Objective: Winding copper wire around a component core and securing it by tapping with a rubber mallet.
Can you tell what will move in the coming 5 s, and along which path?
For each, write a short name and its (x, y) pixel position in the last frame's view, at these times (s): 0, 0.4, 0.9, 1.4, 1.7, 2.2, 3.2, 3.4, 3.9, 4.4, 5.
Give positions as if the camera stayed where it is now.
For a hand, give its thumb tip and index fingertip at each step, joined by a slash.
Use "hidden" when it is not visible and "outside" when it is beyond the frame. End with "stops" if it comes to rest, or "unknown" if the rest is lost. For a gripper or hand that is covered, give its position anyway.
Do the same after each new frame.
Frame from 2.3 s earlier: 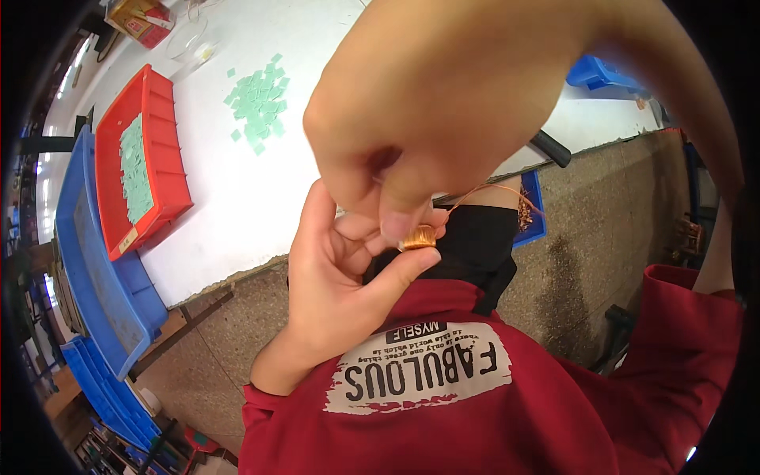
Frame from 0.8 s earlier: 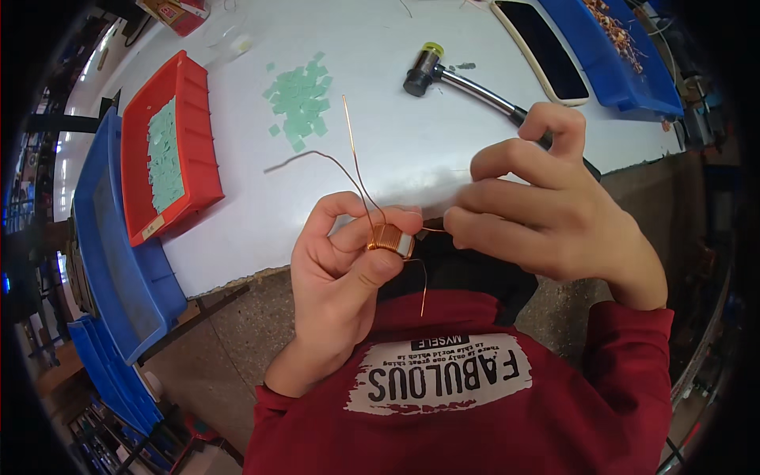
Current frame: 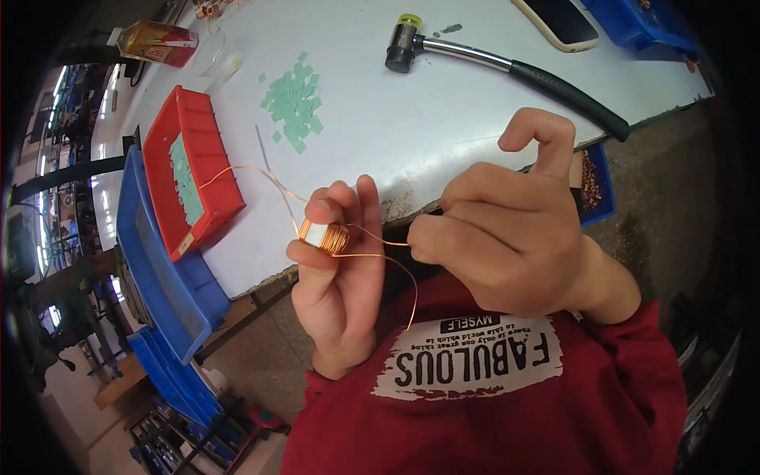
copper-wound ring core: (324, 235) (349, 216) (365, 201) (434, 203) (452, 208) (357, 219) (386, 210) (391, 211) (409, 207) (405, 211) (410, 213)
small green square spacer: hidden hidden hidden hidden hidden hidden (434, 192) (414, 219) (410, 222) (403, 224) (416, 217)
left hand: (281, 255)/(312, 221) (313, 249)/(349, 195) (372, 214)/(335, 174) (449, 216)/(440, 186) (459, 222)/(451, 207) (349, 231)/(378, 216) (373, 227)/(397, 200) (380, 227)/(405, 202) (399, 235)/(417, 205) (395, 239)/(406, 205) (401, 235)/(403, 203)
right hand: (430, 249)/(436, 243) (442, 225)/(444, 229) (444, 226)/(442, 181) (447, 167)/(444, 183) (471, 145)/(473, 172) (335, 96)/(325, 89) (430, 205)/(435, 161) (420, 224)/(411, 194) (429, 244)/(402, 223) (419, 244)/(393, 215) (424, 245)/(398, 214)

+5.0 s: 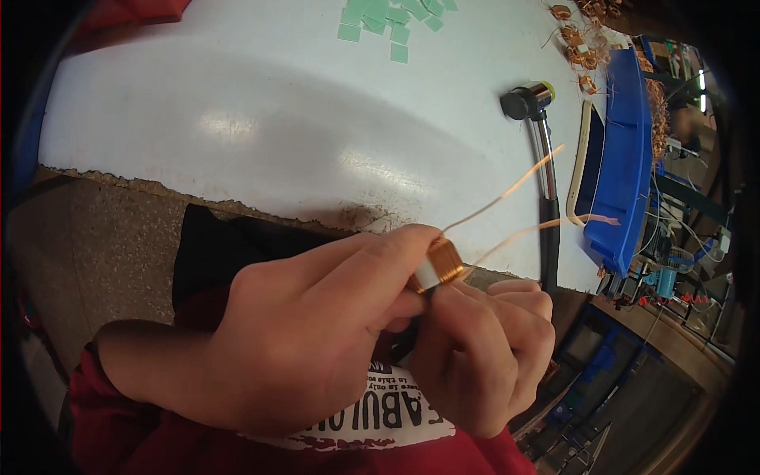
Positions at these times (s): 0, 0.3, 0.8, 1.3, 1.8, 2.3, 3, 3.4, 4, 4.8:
copper-wound ring core: (436, 265) (440, 249) (408, 268) (385, 254) (402, 237) (405, 232) (432, 295) (437, 301) (513, 278) (611, 275)
rubber mallet with black handle: (547, 184) (547, 184) (547, 184) (639, 289) (499, 288) (485, 277) (538, 171) (556, 192) stops
small green square spacer: (439, 275) (447, 275) (416, 266) (387, 257) hidden hidden hidden hidden hidden hidden
left hand: (396, 279)/(428, 242) (423, 298)/(438, 241) (404, 292)/(418, 261) (370, 265)/(398, 275) (382, 240)/(395, 271) (393, 240)/(401, 269) (399, 310)/(385, 306) (410, 334)/(383, 323) (490, 303)/(460, 285) (412, 257)/(407, 231)
right hand: (404, 302)/(454, 271) (558, 286)/(581, 267) (542, 220)/(569, 206) (613, 307)/(586, 281) (480, 328)/(489, 317) (493, 309)/(505, 300) (531, 207)/(551, 212) (427, 333)/(465, 272) (514, 289)/(526, 238) (631, 299)/(631, 247)

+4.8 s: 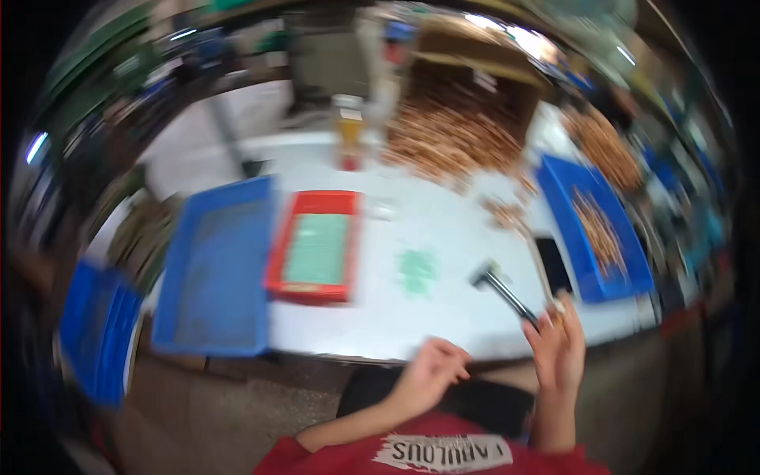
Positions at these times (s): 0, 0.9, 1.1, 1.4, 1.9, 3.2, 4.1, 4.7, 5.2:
copper-wound ring core: (528, 204) (528, 204) (528, 204) (528, 202) (529, 199) (471, 365) (448, 342) (450, 348) (456, 345)
left hand: (460, 359)/(457, 353) (461, 331)/(460, 326) (459, 334)/(458, 328) (452, 332)/(450, 325) (450, 323)/(449, 317) (462, 365)/(477, 354) (435, 336)/(455, 325) (438, 343)/(456, 333) (460, 344)/(461, 325)
right hand: (568, 311)/(560, 292) (640, 195)/(649, 191) (578, 216)/(579, 208) (497, 228)/(491, 209) (532, 208)/(533, 195) (484, 406)/(484, 387) (474, 388)/(473, 359) (463, 405)/(468, 385) (484, 396)/(478, 368)

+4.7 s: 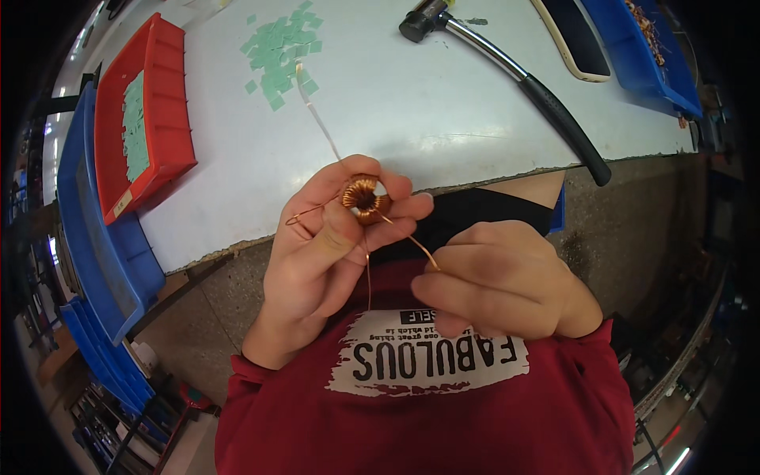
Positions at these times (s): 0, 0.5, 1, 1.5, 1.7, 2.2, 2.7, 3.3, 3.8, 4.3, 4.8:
copper-wound ring core: (366, 199) (373, 191) (421, 251) (425, 239) (416, 248) (418, 240) (298, 187) (303, 186) (326, 175) (422, 187) (435, 200)
left hand: (320, 211)/(374, 156) (372, 201)/(383, 135) (443, 266)/(362, 130) (443, 258)/(377, 145) (436, 261)/(379, 155) (437, 250)/(415, 184) (283, 215)/(325, 117) (265, 194)/(306, 127) (312, 177)/(314, 126) (428, 200)/(368, 78) (451, 218)/(442, 207)
right hand: (419, 322)/(422, 284) (460, 304)/(440, 237) (362, 187)/(400, 234) (385, 195)/(410, 203) (426, 134)/(443, 159) (407, 145)/(422, 160) (382, 242)/(363, 201) (400, 190)/(385, 191) (414, 226)/(399, 213) (465, 171)/(446, 150) (505, 131)/(481, 167)

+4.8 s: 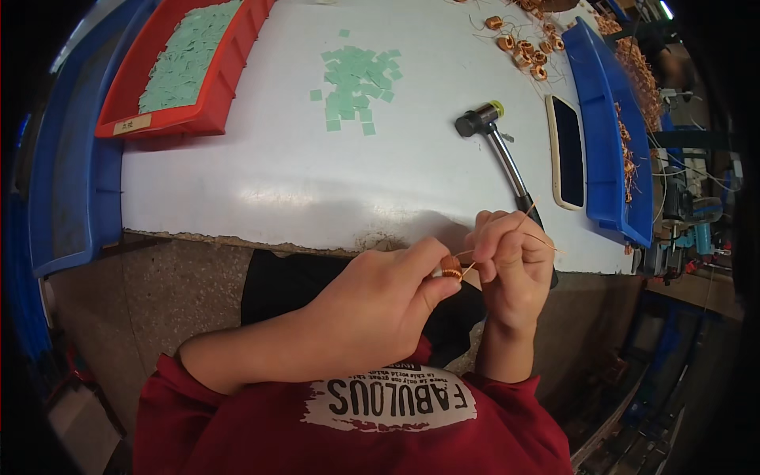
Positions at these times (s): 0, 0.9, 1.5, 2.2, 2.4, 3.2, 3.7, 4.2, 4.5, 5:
copper-wound ring core: (448, 268) (347, 251) (324, 222) (406, 253) (407, 257) (405, 254) (407, 257) (407, 242) (414, 261) (400, 258)
small green square spacer: hidden hidden hidden (479, 269) (458, 276) (414, 266) (415, 260) (415, 255) (416, 276) hidden
left hand: (448, 286)/(441, 275) (351, 246)/(371, 263) (323, 217)/(352, 233) (400, 269)/(420, 264) (400, 273)/(421, 266) (400, 278)/(413, 259) (391, 277)/(411, 256) (408, 284)/(414, 242) (407, 290)/(413, 252) (396, 278)/(395, 271)
right hand: (512, 234)/(479, 253) (396, 97)/(409, 89) (421, 116)/(417, 105) (461, 275)/(482, 248) (450, 279)/(466, 258) (433, 273)/(428, 258) (422, 288)/(417, 258) (506, 257)/(524, 226) (494, 252)/(496, 238) (512, 231)/(511, 220)

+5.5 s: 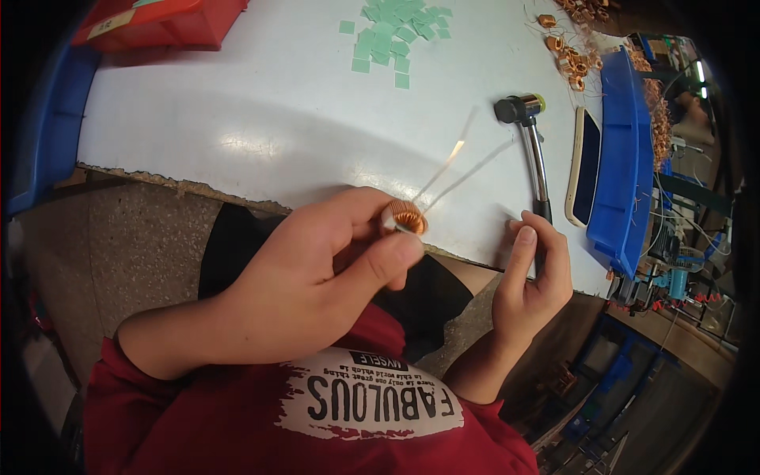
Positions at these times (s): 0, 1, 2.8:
left hand: (414, 244)/(408, 252) (427, 256)/(431, 208) (380, 178)/(386, 110)
right hand: (528, 228)/(527, 219) (514, 241)/(516, 229) unknown

